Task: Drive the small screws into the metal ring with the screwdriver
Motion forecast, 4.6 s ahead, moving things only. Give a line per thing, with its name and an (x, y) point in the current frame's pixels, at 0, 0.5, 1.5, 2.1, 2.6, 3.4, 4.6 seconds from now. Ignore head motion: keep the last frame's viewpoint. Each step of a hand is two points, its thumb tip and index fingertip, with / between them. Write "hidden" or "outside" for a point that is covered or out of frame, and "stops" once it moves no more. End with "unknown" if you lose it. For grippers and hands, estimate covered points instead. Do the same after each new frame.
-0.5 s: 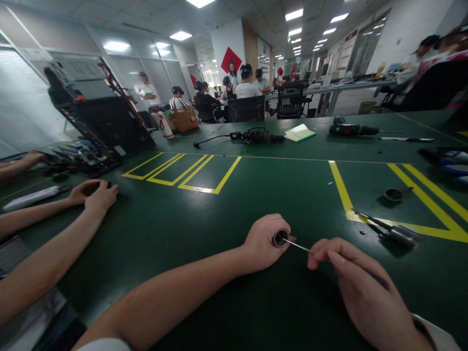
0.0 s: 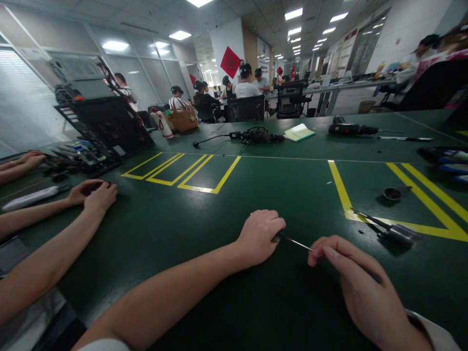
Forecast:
metal ring housing with thick shaft: (279, 234) (275, 229) (282, 246) (278, 235) (277, 233) (274, 229) (276, 233)
purple-handled screwdriver: (317, 253) (315, 248) (326, 262) (315, 253) (316, 245) (324, 244) (320, 247)
left hand: (279, 233)/(280, 236) (291, 238)/(286, 235) (291, 244)/(286, 246) (286, 232)/(279, 237) (287, 232)/(279, 236) (278, 230)/(276, 231) (290, 234)/(281, 236)
right hand: (323, 244)/(314, 261) (314, 239)/(310, 255) (311, 256)/(307, 273) (310, 243)/(299, 252) (316, 232)/(308, 242) (326, 229)/(321, 242) (319, 234)/(312, 246)

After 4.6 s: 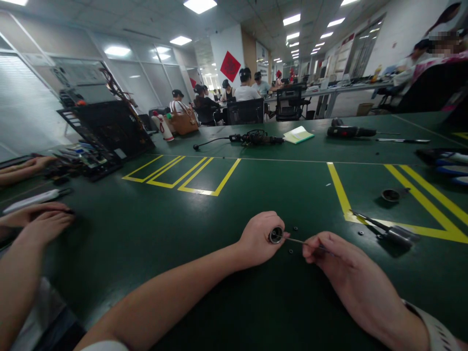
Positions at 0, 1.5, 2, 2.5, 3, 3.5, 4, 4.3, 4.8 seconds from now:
metal ring housing with thick shaft: (276, 235) (277, 236) (287, 247) hidden hidden hidden (350, 208) (346, 198) (344, 204)
metal ring housing with long thin shaft: (396, 235) (396, 235) (396, 235) hidden hidden hidden (388, 292) (388, 292) (332, 265)
purple-handled screwdriver: (319, 249) (330, 237) (336, 238) (357, 249) (377, 259) (378, 296) (396, 255) (422, 241) (369, 267)
left hand: (289, 236)/(280, 238) (293, 246)/(282, 238) (305, 273)/(298, 244) (304, 256)/(308, 245) (308, 238)/(306, 232) (330, 217)/(328, 215) (361, 217)/(356, 212) (359, 202)/(360, 197) (377, 342)/(387, 334)
right hand: (318, 235)/(311, 248) (327, 227)/(326, 237) (322, 232)/(321, 234) unknown

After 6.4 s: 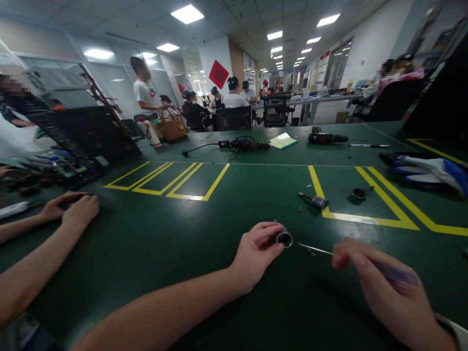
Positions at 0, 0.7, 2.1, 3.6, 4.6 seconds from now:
purple-handled screwdriver: (362, 263) (333, 303) (362, 251) (325, 279) (328, 282)
left hand: (285, 250)/(288, 228) (286, 250)/(283, 237) (285, 249)/(285, 229) (287, 253)/(285, 232) (284, 249)/(285, 234)
right hand: (347, 256)/(334, 264) (320, 300)/(303, 283) (336, 238)/(339, 264) (313, 284)/(299, 265) (313, 285)/(298, 267)

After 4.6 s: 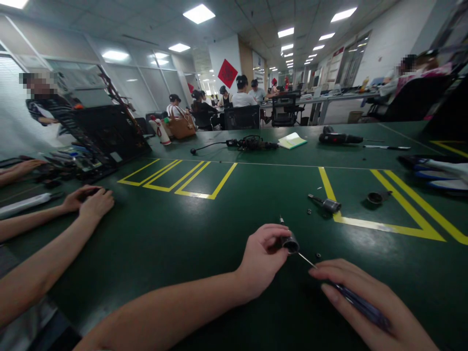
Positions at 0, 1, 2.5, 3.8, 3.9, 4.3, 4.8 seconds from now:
metal ring housing with long thin shaft: (290, 244) (293, 245) (292, 248) (293, 242) (294, 240) (294, 243) (296, 254)
purple-handled screwdriver: (341, 290) (344, 289) (338, 300) (365, 268) (358, 275) (357, 304) (355, 309)
left hand: (294, 252)/(295, 237) (294, 255)/(300, 241) (291, 253)/(294, 244) (294, 250)/(296, 231) (294, 249)/(295, 228) (293, 249)/(294, 231) (297, 255)/(301, 246)
right hand: (325, 292)/(309, 272) (325, 292)/(310, 274) (324, 308)/(306, 282) (340, 255)/(346, 277) (337, 264)/(341, 280) (347, 308)/(333, 292) (335, 307)/(319, 291)

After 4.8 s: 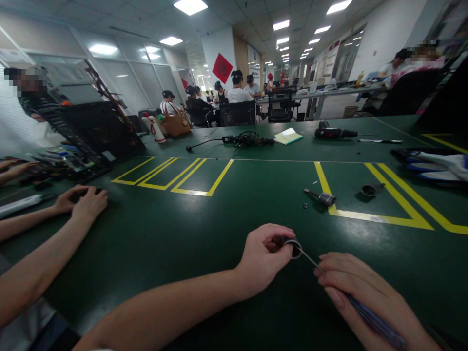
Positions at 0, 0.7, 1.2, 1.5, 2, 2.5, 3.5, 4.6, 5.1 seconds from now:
metal ring housing with long thin shaft: (292, 248) (289, 246) (232, 195) (254, 207) (277, 245) (280, 254) stops
purple-handled screwdriver: (349, 297) (338, 303) (327, 280) (336, 271) (334, 280) (331, 279) (334, 284) (325, 265) (325, 271)
left hand: (293, 249)/(297, 239) (287, 240)/(295, 234) (234, 201)/(237, 189) (257, 213)/(256, 203) (292, 252)/(283, 249) (292, 254)/(284, 256) stops
right hand: (329, 296)/(314, 282) (327, 300)/(305, 290) (316, 283)/(304, 276) (323, 273)/(312, 273) (326, 288)/(314, 276) (321, 274)/(307, 276) (319, 282)/(308, 282) (324, 258)/(309, 267) (317, 264)/(306, 274)

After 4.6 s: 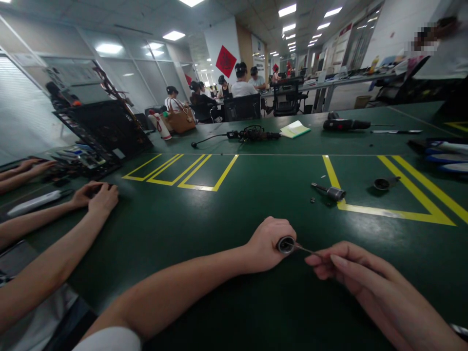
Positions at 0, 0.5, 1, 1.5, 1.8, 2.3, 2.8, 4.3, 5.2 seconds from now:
purple-handled screwdriver: (333, 259) (332, 265) (338, 271) (334, 260) (335, 264) (335, 263) (339, 279) (338, 267) (334, 259)
right hand: (332, 252)/(317, 261) (325, 258)/(313, 267) (322, 267)/(313, 272) (332, 253)/(319, 261) (326, 263)/(310, 265) (328, 257)/(314, 261) (326, 285)/(312, 270) (332, 260)/(318, 270) (332, 245)/(320, 254)

